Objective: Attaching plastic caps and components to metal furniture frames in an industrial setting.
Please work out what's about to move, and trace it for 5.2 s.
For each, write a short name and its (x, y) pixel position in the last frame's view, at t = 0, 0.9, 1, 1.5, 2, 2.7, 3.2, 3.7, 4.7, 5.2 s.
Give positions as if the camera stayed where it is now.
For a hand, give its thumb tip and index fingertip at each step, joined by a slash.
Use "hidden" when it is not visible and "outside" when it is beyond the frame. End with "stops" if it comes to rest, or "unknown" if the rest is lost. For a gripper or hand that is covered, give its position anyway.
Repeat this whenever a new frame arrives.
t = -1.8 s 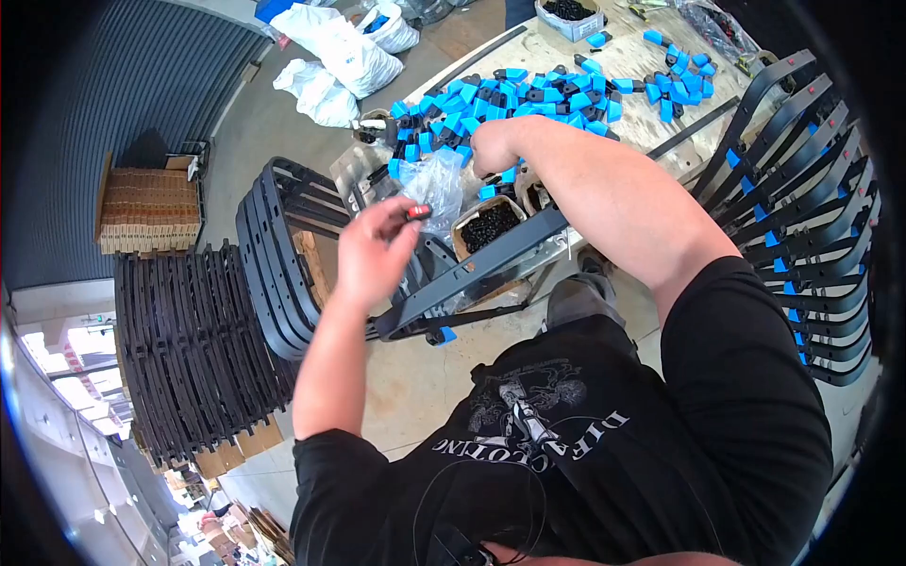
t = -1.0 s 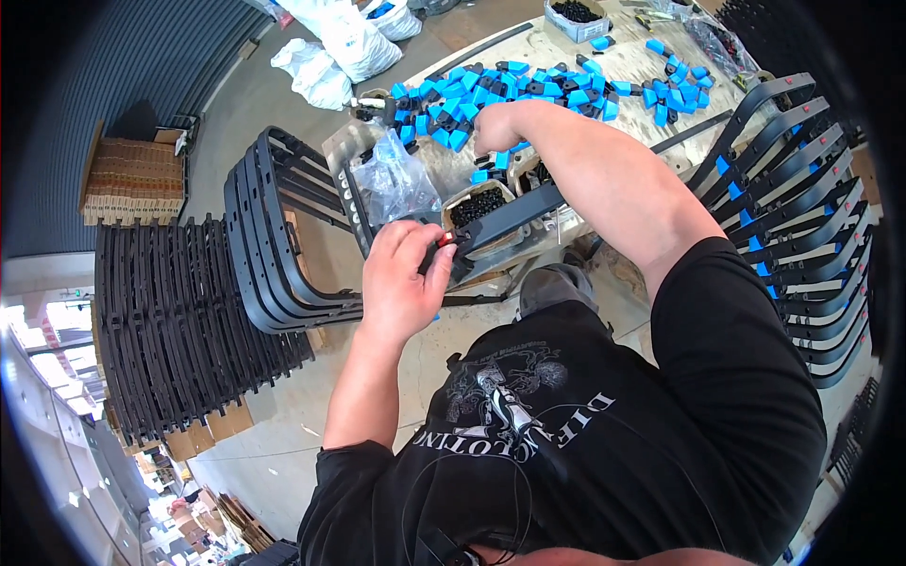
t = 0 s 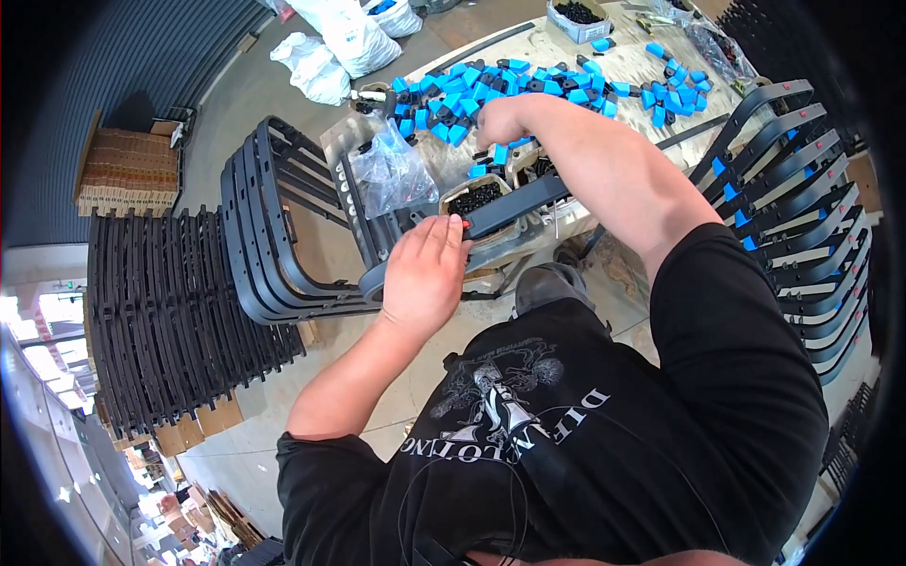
black metal U-shaped frame: (510, 208) (504, 319) (545, 351) (677, 484) (742, 556) (811, 484) (846, 415) (854, 346) (828, 358) (828, 358)
small red plastic insert: (464, 225) (463, 294) (496, 321) (652, 475) outside (815, 486) (844, 432) (853, 375) stops
left hand: (465, 250)/(457, 220) (404, 293)/(389, 293) (429, 301)/(412, 303) (568, 402)/(547, 408) (749, 478)/(756, 470) (782, 396)/(781, 393) (801, 428)/(799, 434) (818, 397)/(815, 400) (654, 464)/(642, 462) (583, 453)/(579, 453)
right hand: (483, 152)/(498, 147) (478, 244)/(491, 228) (526, 280)/(542, 258) (728, 451)/(712, 450) (749, 559)/(743, 548) unknown

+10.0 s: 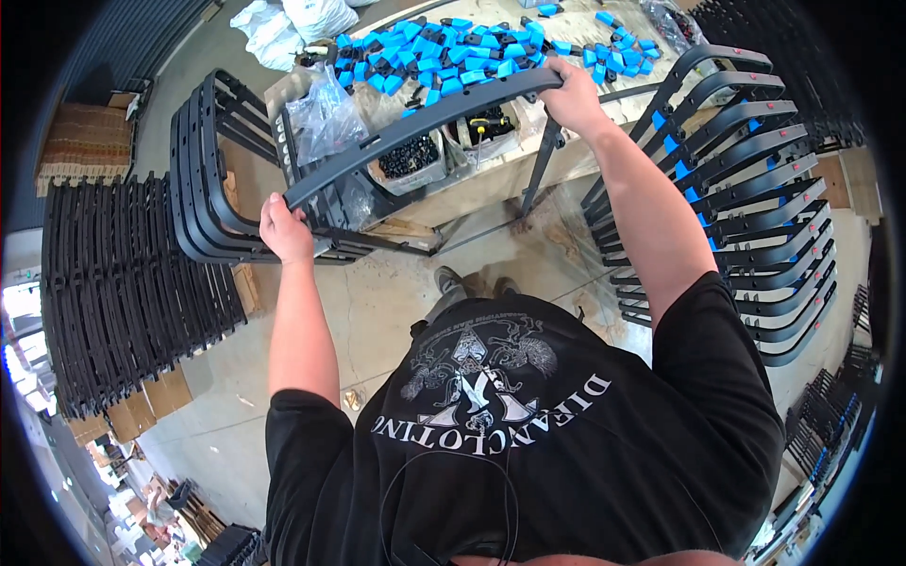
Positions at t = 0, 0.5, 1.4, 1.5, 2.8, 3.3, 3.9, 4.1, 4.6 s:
black metal U-shaped frame: (419, 123) (428, 136) (452, 150) (447, 151) (437, 138) stops
small black bolts: hidden hidden hidden hidden (502, 154) (534, 197) (559, 218) (550, 221) (558, 209)
left hand: (270, 198)/(287, 206) (285, 186)/(278, 185) (331, 162)/(319, 160) (330, 161)/(319, 159) (350, 256)/(349, 256) (420, 164)/(412, 153) (421, 173)/(418, 169) (420, 169)/(415, 164) (442, 149)/(436, 148)
right hand: (532, 91)/(539, 81) (535, 199)/(540, 198) (483, 114)/(485, 118) (481, 118)/(479, 122) (497, 145)/(490, 148) (521, 188)/(514, 178) (554, 203)/(557, 207) (544, 209)/(545, 213) (545, 187)/(542, 195)

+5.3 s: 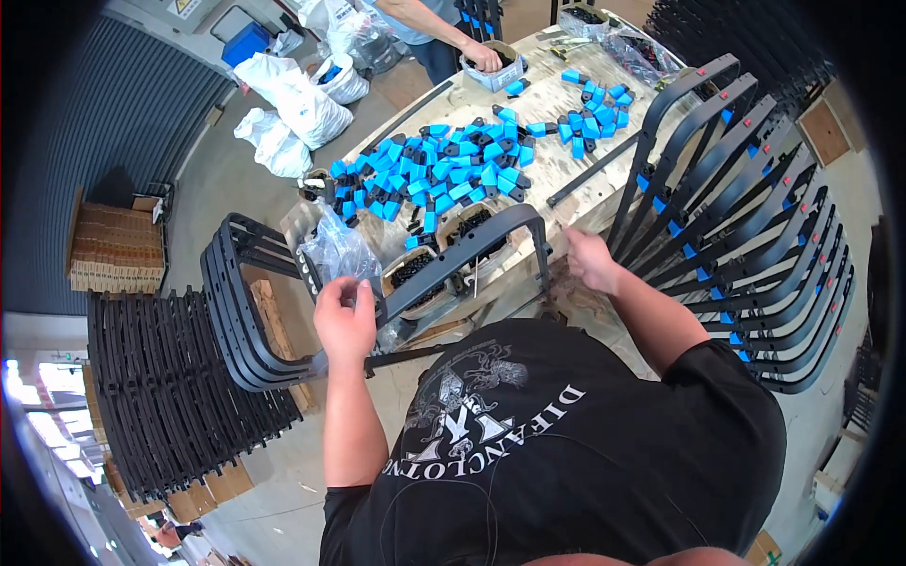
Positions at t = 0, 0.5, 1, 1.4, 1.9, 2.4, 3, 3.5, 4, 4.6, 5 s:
blue and black plastic cap: hidden hidden hidden (517, 180) (565, 260) (513, 361) (534, 337) (554, 306) (561, 298) (561, 279) (558, 268)
blue and black plastic cap: hidden hidden hidden hidden (559, 263) (511, 360) (507, 317) (522, 303) (531, 293) (534, 277) (533, 274)
small black bolts: hidden hidden hidden hidden hidden hidden hidden (583, 274) (583, 267) (574, 264) (569, 252)
left hand: (364, 285)/(355, 283) (367, 286)/(362, 292) (361, 285)/(356, 290) (363, 286)/(359, 293) (432, 316)/(425, 304) (522, 369)/(520, 321) (536, 328)/(523, 314) (550, 299)/(537, 294) (560, 292)/(547, 286) (561, 278)/(549, 271) (556, 273)/(546, 266)
right hand: (564, 227)/(567, 244) (513, 198)/(523, 185) (517, 193)/(520, 178) (525, 198)/(533, 189) (574, 259)/(578, 268) (522, 333)/(550, 352) (525, 310)/(524, 311) (580, 266)/(567, 265) (580, 260)/(568, 260) (566, 250)/(562, 253) (557, 240)/(555, 243)

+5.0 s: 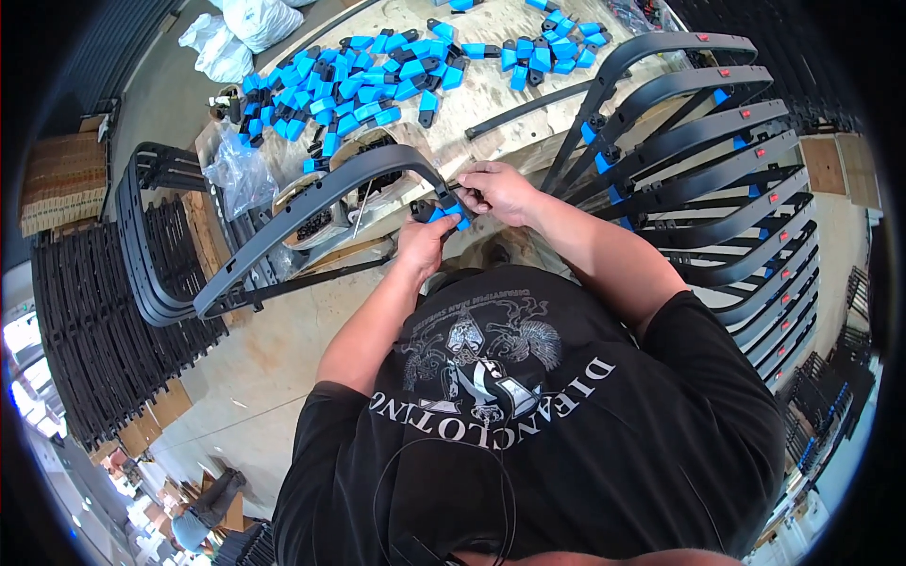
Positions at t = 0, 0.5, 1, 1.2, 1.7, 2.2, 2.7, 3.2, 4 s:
blue and black plastic cap: (456, 212) (451, 208) (445, 200) stops
blue and black plastic cap: (429, 214) (423, 212) (425, 259) (426, 257) (429, 252) (431, 248) (438, 243) (432, 240) (424, 241)
small black bolts: (474, 195) (476, 202) (477, 208) (469, 215) (460, 232) hidden hidden hidden hidden
left hand: (456, 216)/(447, 206) (452, 213)/(444, 203) (415, 215)/(430, 233) (446, 223)/(447, 216) (464, 240)/(463, 226) (426, 195)/(432, 209) (426, 187)/(436, 207) (436, 202)/(433, 201) (430, 193)/(436, 206)
right hand: (461, 179)/(459, 182) (451, 183)/(460, 193) (475, 169)/(458, 203) (467, 175)/(446, 210) (452, 195)/(440, 220) (453, 195)/(465, 196) (451, 197)/(461, 188) stops

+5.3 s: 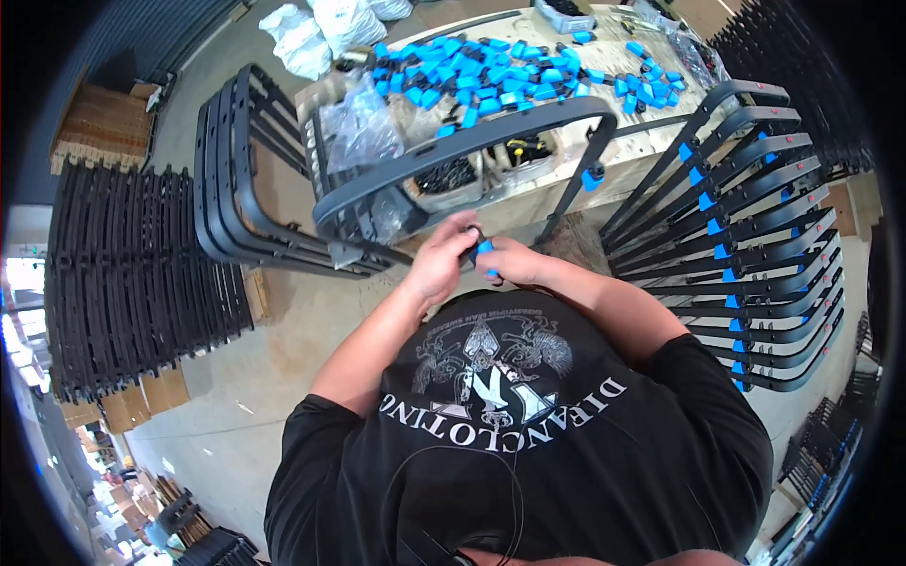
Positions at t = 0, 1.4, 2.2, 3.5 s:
blue and black plastic cap: (483, 252) (393, 277) (418, 288) (446, 239)
left hand: (472, 233)/(473, 216) (357, 278)/(362, 289) (375, 278)/(371, 257) (408, 286)/(407, 278)
right hand: (477, 265)/(480, 269) (376, 288)/(400, 271) (410, 305)/(416, 292) (444, 217)/(436, 234)

